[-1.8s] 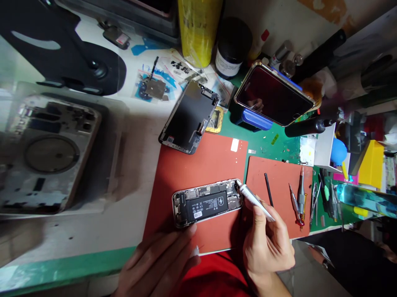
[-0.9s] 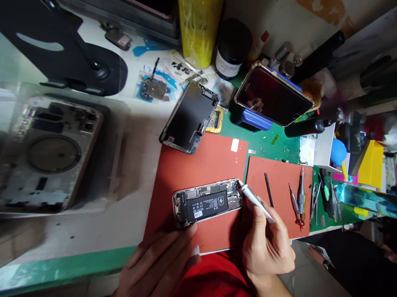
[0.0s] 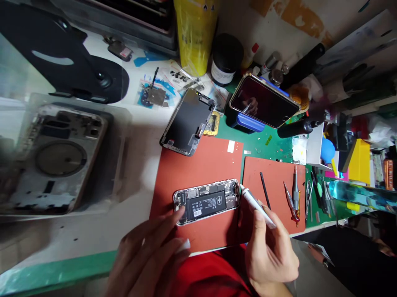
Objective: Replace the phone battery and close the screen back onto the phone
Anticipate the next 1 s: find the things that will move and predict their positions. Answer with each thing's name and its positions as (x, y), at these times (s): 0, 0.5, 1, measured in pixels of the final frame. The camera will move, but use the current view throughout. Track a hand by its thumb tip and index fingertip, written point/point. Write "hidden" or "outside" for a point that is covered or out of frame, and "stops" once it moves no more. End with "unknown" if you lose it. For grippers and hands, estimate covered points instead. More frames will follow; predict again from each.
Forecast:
open phone body with battery: (206, 202) (210, 201) (213, 208)
white glue tube: (256, 206) (254, 198) (235, 171)
small white glue cap: (185, 245) (193, 250) (200, 255)
left hand: (178, 240)/(185, 238) (189, 215)/(192, 222) (192, 254)/(198, 261)
right hand: (255, 211)/(266, 207) (268, 201)/(257, 201) (244, 172)/(240, 171)

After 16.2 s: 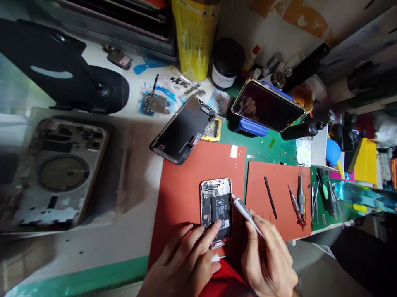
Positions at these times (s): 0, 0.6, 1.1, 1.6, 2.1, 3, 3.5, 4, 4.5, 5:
white glue tube: (247, 215) (247, 219) (248, 223) (248, 230) (248, 235) (248, 241) (248, 245) (249, 247) (250, 252) (250, 258)
left hand: (217, 259)/(216, 252) (216, 256)/(215, 254) (213, 255)/(214, 255) (212, 251)/(214, 255) (214, 251)/(215, 253) (214, 253)/(215, 252) (215, 251)/(214, 255) stops
right hand: (250, 222)/(253, 222) (251, 228)/(252, 226) (251, 232)/(253, 230) (251, 240)/(254, 235) (250, 244)/(253, 241) (252, 253)/(256, 250) (252, 256)/(255, 253) (251, 260)/(257, 257) (251, 262)/(259, 263) (253, 268)/(260, 272)

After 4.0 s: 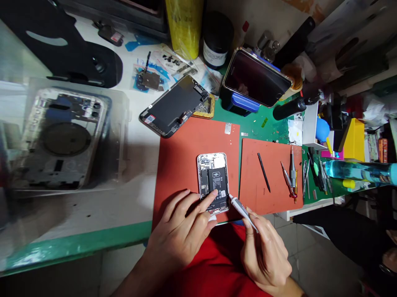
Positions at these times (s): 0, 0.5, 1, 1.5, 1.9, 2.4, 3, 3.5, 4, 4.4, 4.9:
open phone body with battery: (213, 183) (213, 182) (213, 182) (214, 182) (213, 182) (216, 188) (212, 192) (203, 194) (212, 191) stops
white glue tube: (243, 212) (244, 216) (244, 221) (244, 225) (246, 228) (247, 236) (243, 234) (245, 175) (241, 175) (237, 167) (227, 172)
small white glue cap: (213, 218) (213, 217) (213, 217) (213, 218) (212, 218) (201, 200) (185, 173) (188, 192) (191, 210) (198, 221) (210, 221)
left hand: (210, 216)/(210, 219) (211, 215)/(209, 220) (210, 214)/(209, 219) (211, 215)/(209, 219) (211, 215)/(210, 221) (190, 184)/(195, 181) (189, 177)/(192, 169) (164, 211)/(167, 212) (185, 217)/(195, 212) (187, 220)/(197, 224) (198, 218)/(206, 224)
right hand: (245, 224)/(249, 217) (246, 226)/(251, 221) (247, 231)/(251, 227) (250, 235)/(252, 230) (254, 239)/(252, 233) (258, 227)/(251, 227) (258, 227)/(248, 230) (258, 172)/(251, 173) (254, 173)/(247, 176) (242, 169)/(243, 166) (230, 178)/(231, 169)

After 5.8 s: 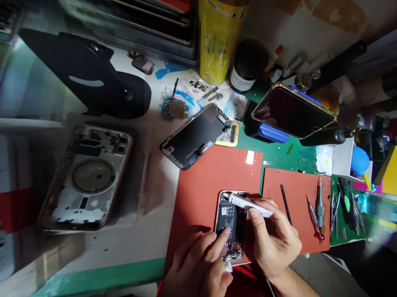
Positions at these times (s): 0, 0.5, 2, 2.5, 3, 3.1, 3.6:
right hand: (251, 212)/(254, 206) (251, 212)/(253, 208) (253, 213)/(254, 209) (254, 214)/(256, 209) (256, 214)/(257, 210) (256, 214)/(258, 210) (260, 214)/(260, 212)

